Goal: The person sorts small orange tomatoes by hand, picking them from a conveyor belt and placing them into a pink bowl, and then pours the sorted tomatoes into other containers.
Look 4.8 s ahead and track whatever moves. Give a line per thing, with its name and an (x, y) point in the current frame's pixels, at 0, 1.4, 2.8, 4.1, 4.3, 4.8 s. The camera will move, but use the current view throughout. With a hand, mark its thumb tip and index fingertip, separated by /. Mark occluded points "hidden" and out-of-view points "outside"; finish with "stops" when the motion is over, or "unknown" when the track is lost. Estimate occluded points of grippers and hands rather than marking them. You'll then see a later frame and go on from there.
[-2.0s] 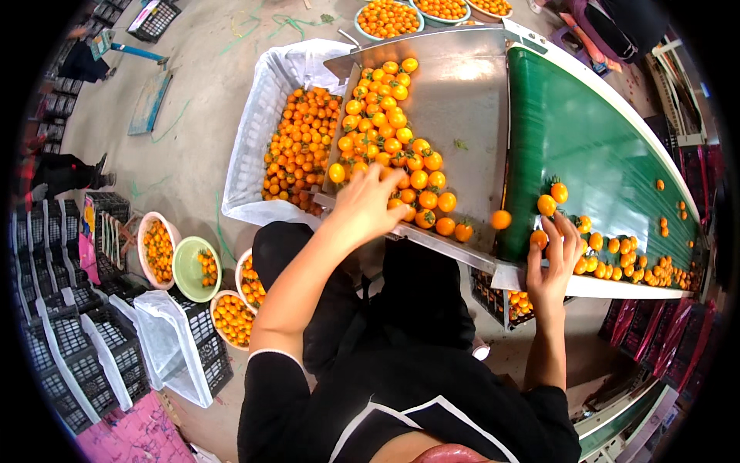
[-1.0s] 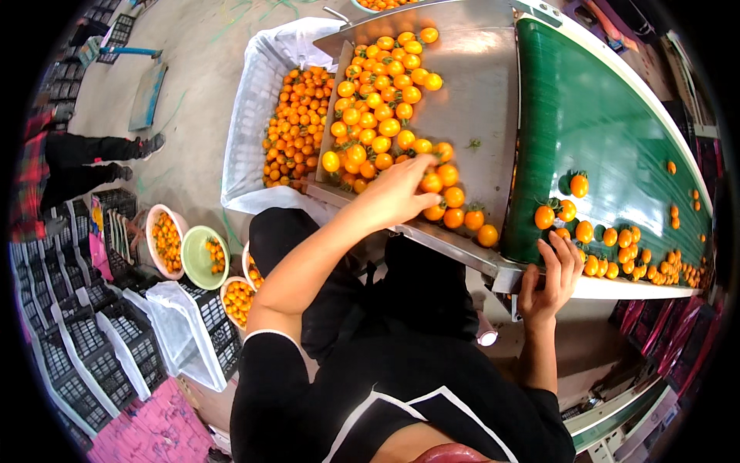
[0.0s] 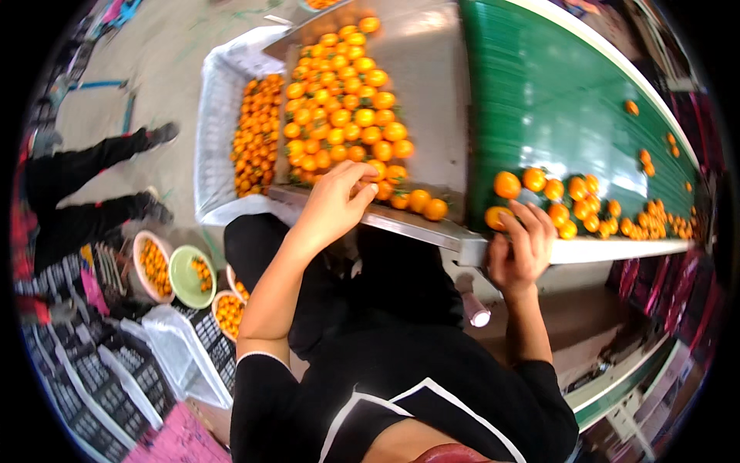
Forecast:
left hand: (373, 188)/(374, 173) (421, 185)/(430, 164) (416, 188)/(426, 171) (398, 191)/(402, 182) (308, 158)/(299, 142) (290, 126)/(290, 127)
right hand: (505, 233)/(504, 214) (529, 198)/(553, 163) (606, 191)/(620, 180) (572, 213)/(582, 179) (543, 216)/(558, 182) (544, 218)/(550, 197)

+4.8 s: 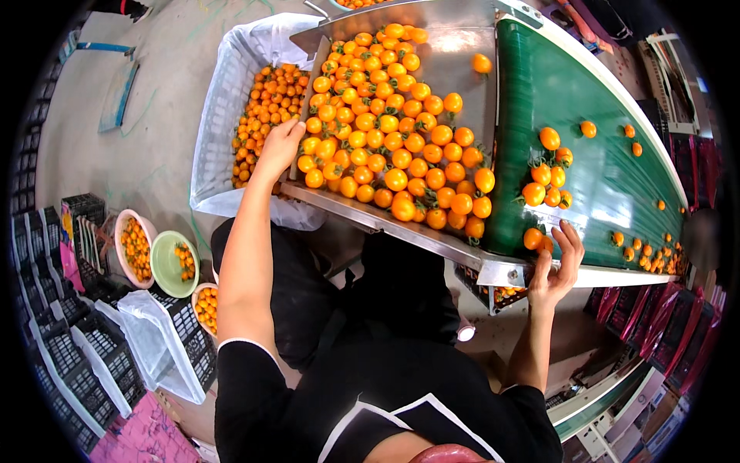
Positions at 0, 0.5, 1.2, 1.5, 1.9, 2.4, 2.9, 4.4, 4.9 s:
left hand: (303, 123)/(302, 124) (303, 124)/(302, 126) (279, 126)/(271, 115) (285, 129)/(277, 118) (295, 135)/(284, 131) (304, 140)/(291, 147) (304, 137)/(293, 147) (353, 167)/(355, 153) (314, 127)/(316, 111)
right hand: (546, 248)/(554, 230) (549, 252)/(555, 232) (550, 252)/(557, 232) (550, 250)/(556, 232) (551, 249)/(557, 229) (553, 248)/(558, 229) (551, 250)/(557, 231) (505, 210)/(510, 205) (527, 66)/(526, 48)

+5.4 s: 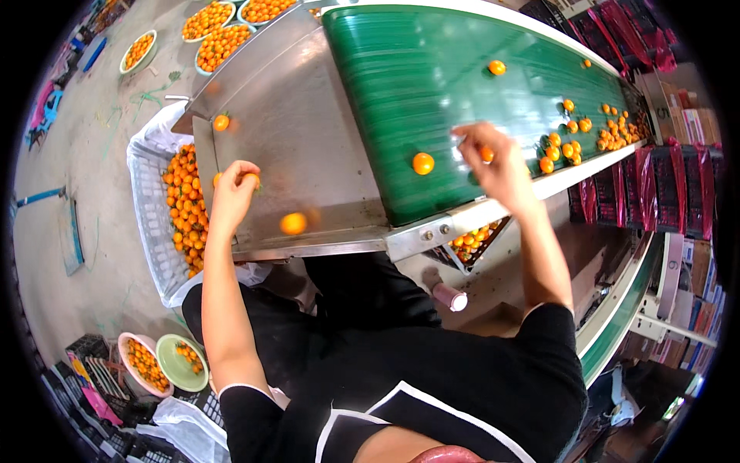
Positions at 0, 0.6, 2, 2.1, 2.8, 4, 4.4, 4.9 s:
large handful of orange tomatoes with stems: hidden (467, 167) (458, 199) (454, 196) (453, 213) (428, 204) (416, 204) (403, 210)
orange tomato: hidden hidden (572, 159) (557, 156) (527, 135) (479, 182) (469, 185) (455, 188)
left hand: (250, 180)/(251, 176) (450, 173)/(458, 155) (432, 170)/(459, 169) (425, 167)/(452, 168) (441, 168)/(467, 165) (395, 166)/(431, 155) (382, 167)/(424, 156) (372, 172)/(412, 160)
right hand: (461, 146)/(456, 134) (463, 227)/(465, 218) (512, 187)/(522, 157) (541, 159)/(545, 141) (498, 147)/(504, 122) (504, 234)/(499, 217) (548, 170)/(559, 157) (529, 158)/(541, 140)

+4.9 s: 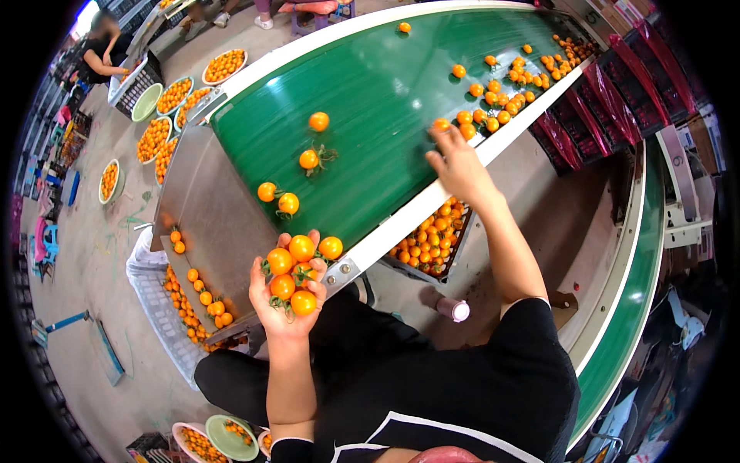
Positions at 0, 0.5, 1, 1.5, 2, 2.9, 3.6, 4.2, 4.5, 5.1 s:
large handful of orange tomatoes with stems: (293, 273) (303, 265) (315, 270) (320, 271) (305, 260) (320, 250) (297, 275) (259, 438) (273, 432) hidden
small handful of dark orange tomatoes: hidden hidden hidden hidden hidden (458, 135) (372, 148) (285, 303) (263, 332) (247, 373)
orange tomato: (302, 248) (315, 237) (327, 245) (332, 245) (314, 229) (319, 221) (278, 254) hidden hidden hidden
orange tomato: hidden hidden hidden (491, 88) (410, 140) (332, 233) (311, 256) hidden hidden hidden
left hand: (257, 255)/(282, 232) (266, 247)/(294, 226) (273, 252)/(310, 237) (280, 251)/(317, 238) (268, 244)/(296, 220) (273, 241)/(302, 214) (248, 270)/(275, 238) (252, 455)/(242, 437) (273, 448)/(264, 438) (253, 426)/(261, 418)
right hand: (434, 156)/(440, 130) (432, 159)/(436, 134) (434, 153)/(437, 145) (475, 91)/(475, 90) (401, 152)/(404, 133) (463, 140)/(457, 131) (386, 126)/(355, 135) (272, 294)/(267, 294) (245, 324)/(248, 322) (229, 366)/(237, 360)

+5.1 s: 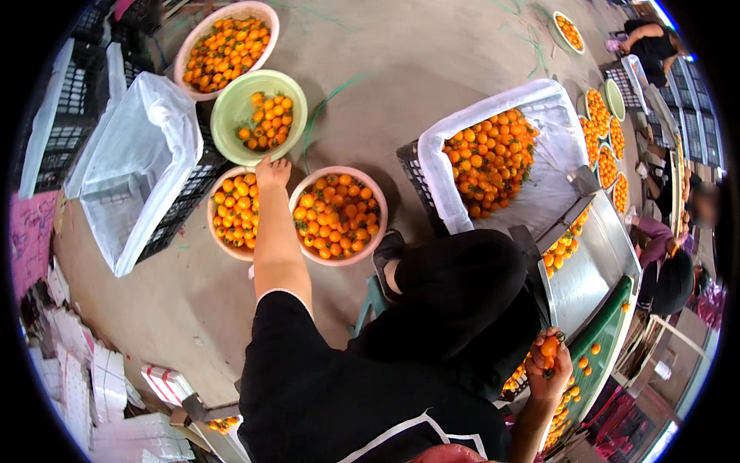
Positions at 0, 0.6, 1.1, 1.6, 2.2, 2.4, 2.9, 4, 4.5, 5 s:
light green plastic bowl: (259, 117) (273, 125) (455, 60) (546, 215) (524, 330) (484, 346) (474, 334) (443, 310) (483, 351) (471, 359)
small handful of dark orange tomatoes: (548, 351) (528, 351) (580, 336) hidden hidden hidden hidden hidden hidden hidden
left hand: (264, 155)/(271, 162) (274, 160)/(277, 159) (377, 121)/(376, 103) (498, 233)/(496, 211) (482, 328)/(484, 313) (461, 344)/(460, 333) (460, 339)/(458, 325) (424, 314)/(424, 295) (534, 329)/(543, 317) (584, 326)/(596, 323)
right hand: (564, 343)/(551, 333) (542, 345)/(524, 329) (592, 326)/(592, 296) (585, 367)/(599, 364) (553, 376)/(552, 359) (508, 371)/(505, 370) (504, 359)/(506, 354) (499, 346)/(507, 341) (514, 389)/(528, 381) (557, 400)/(566, 401)

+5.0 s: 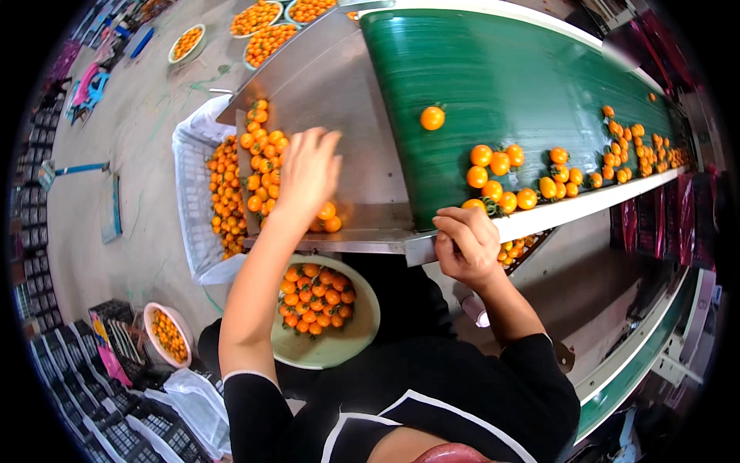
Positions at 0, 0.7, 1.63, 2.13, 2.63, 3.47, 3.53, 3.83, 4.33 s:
orange tomato: hidden (444, 146) (378, 255) (339, 316) hidden hidden hidden hidden hidden
small handful of orange tomatoes: hidden hidden hidden hidden (471, 171) (501, 226) (496, 226) (504, 228) (467, 208)
orange tomato with green stem: hidden hidden hidden hidden hidden (582, 166) (572, 170) (524, 208) (497, 177)
left hand: (336, 158)/(338, 133) (433, 153)/(441, 137) (439, 192)/(441, 161) (349, 320)/(356, 302) (482, 166)/(472, 154) (523, 193)/(525, 177) (522, 185)/(520, 168) (522, 193)/(531, 186) (448, 164)/(474, 144)
right hand: (445, 227)/(440, 218) (471, 224)/(470, 212) (397, 343)/(372, 316) (500, 280)/(489, 257) (535, 222)/(546, 192) (575, 166)/(577, 153) (568, 171)/(567, 157) (552, 127)/(560, 111) (520, 108)/(518, 77)

